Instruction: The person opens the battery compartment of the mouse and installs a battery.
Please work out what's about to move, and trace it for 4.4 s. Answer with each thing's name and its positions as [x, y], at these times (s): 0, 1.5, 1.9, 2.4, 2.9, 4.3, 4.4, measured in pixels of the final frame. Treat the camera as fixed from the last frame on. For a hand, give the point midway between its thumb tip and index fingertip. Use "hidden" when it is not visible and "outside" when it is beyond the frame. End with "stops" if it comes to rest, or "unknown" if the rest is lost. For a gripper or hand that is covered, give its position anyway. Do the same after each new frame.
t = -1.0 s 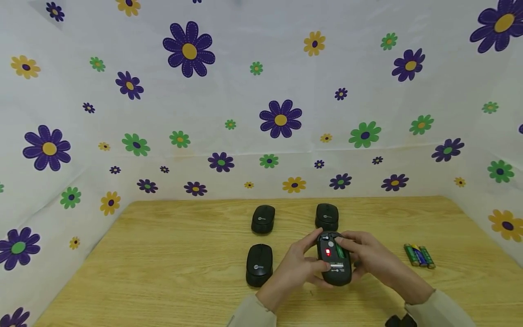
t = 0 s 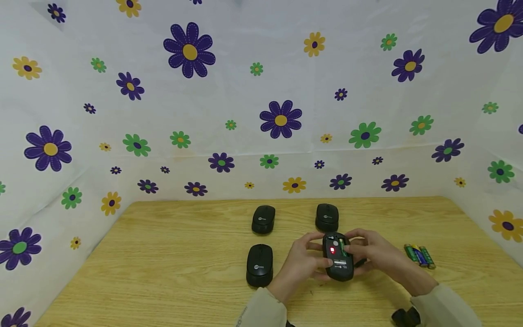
left hand: [329, 246] [329, 256] [328, 257] [330, 256] [330, 255] [314, 225] [312, 222]
right hand: [343, 239] [345, 248] [344, 249] [344, 251] [343, 251] [349, 224] [348, 221]

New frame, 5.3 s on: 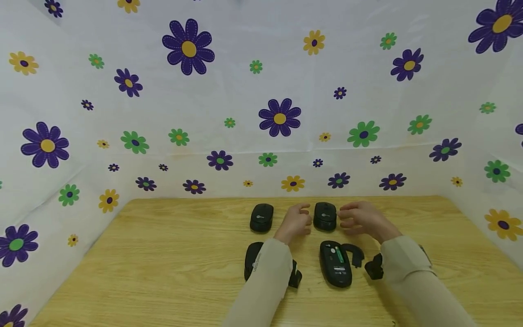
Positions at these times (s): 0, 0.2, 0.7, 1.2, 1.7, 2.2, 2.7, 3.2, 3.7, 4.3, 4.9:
black wireless mouse: [325, 216] [325, 216] [325, 216] [324, 213] [323, 208] [321, 209] [320, 216] [317, 230] [314, 244] [311, 258] [311, 260]
left hand: [311, 209] [311, 207] [315, 206] [318, 205] [317, 201] [314, 202] [313, 209] [310, 221] [305, 235] [302, 249] [302, 250]
right hand: [339, 210] [337, 208] [333, 208] [331, 206] [329, 200] [327, 201] [327, 208] [324, 220] [323, 231] [321, 246] [320, 248]

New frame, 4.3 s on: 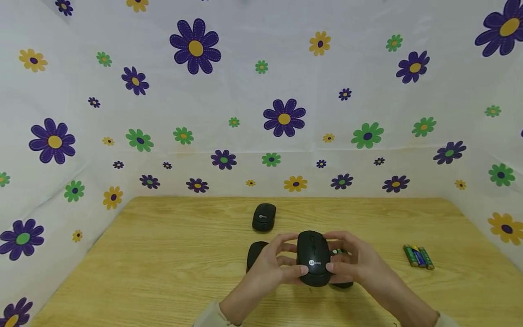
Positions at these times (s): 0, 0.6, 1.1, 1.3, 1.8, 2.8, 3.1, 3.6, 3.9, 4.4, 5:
black wireless mouse: [314, 258] [314, 260] [314, 259] [314, 259] [314, 259] [312, 262] [316, 270] stops
left hand: [304, 249] [305, 250] [305, 247] [303, 244] [304, 253] [307, 248] [311, 253] [314, 256] stops

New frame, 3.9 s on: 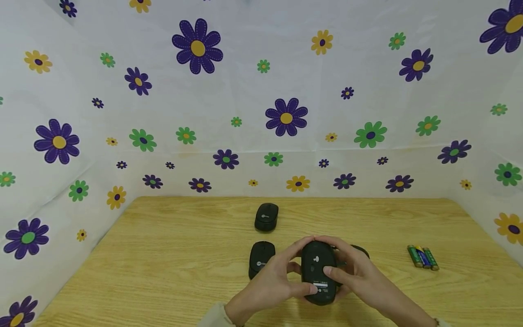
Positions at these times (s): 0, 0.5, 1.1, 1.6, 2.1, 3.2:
black battery cover: [324, 248] [325, 248] [325, 243] [334, 224] [344, 206] [346, 198]
right hand: [317, 247] [319, 248] [319, 241] [332, 219] [341, 203] [347, 195]

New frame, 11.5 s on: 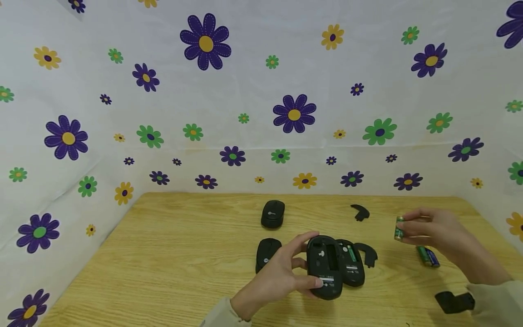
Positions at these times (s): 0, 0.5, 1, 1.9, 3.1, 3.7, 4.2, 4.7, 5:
green AA battery: [399, 228] [386, 228] [376, 230] [357, 236] [341, 247] [335, 252] [331, 255] stops
right hand: [395, 222] [384, 222] [373, 224] [355, 228] [343, 237] [335, 243] [335, 238] [324, 238] [323, 237]

